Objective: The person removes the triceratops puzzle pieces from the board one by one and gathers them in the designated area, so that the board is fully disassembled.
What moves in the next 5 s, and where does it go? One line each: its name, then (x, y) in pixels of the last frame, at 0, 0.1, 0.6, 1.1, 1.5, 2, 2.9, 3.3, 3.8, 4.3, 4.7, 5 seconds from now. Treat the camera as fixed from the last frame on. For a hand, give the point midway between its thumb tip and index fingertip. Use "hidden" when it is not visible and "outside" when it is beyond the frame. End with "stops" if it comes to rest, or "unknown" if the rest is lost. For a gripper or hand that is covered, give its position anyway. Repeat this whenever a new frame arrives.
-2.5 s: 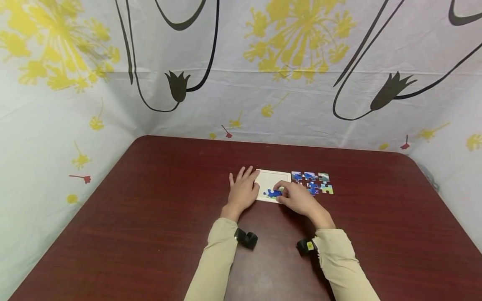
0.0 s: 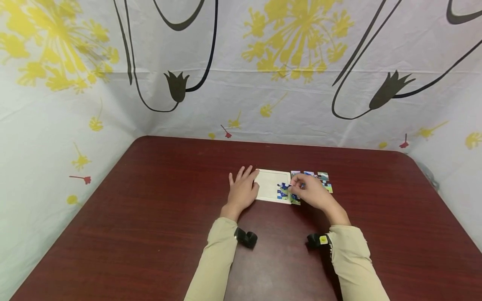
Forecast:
blue puzzle edge piece: (285, 187) (286, 187) (296, 187) (309, 183) (313, 191) (312, 196) (313, 196) hidden hidden hidden hidden hidden
right hand: (295, 188) (297, 188) (305, 190) (316, 184) (324, 194) (323, 197) (322, 193) (302, 192) (292, 193) (285, 195) stops

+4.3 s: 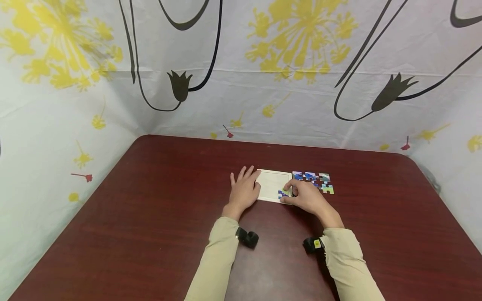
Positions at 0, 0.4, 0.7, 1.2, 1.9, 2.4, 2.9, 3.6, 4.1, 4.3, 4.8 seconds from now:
blue and green puzzle corner piece: (284, 194) (283, 195) (283, 194) (280, 197) (283, 193) (312, 186) (318, 190) (304, 196) (300, 197) (301, 196) (303, 191)
right hand: (287, 195) (289, 195) (290, 195) (290, 198) (291, 197) (317, 189) (325, 192) (313, 200) (305, 202) (307, 201) (311, 196)

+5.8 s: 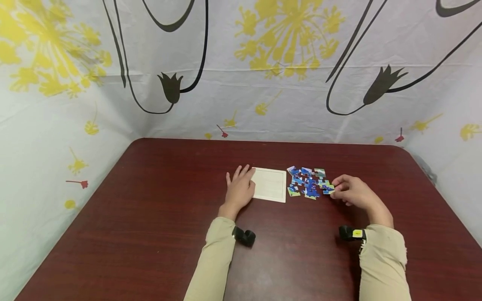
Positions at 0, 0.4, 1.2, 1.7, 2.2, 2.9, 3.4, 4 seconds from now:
right hand: (336, 190) (334, 193) (303, 192) (303, 187) stops

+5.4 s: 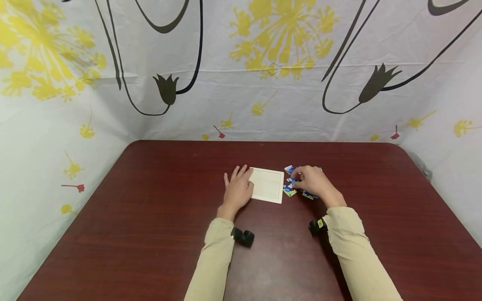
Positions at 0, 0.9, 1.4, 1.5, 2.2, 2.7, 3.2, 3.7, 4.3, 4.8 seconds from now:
right hand: (297, 182) (298, 193) (313, 188) (315, 191) (315, 196) (317, 197) (342, 190) (334, 200) (340, 195) (362, 180)

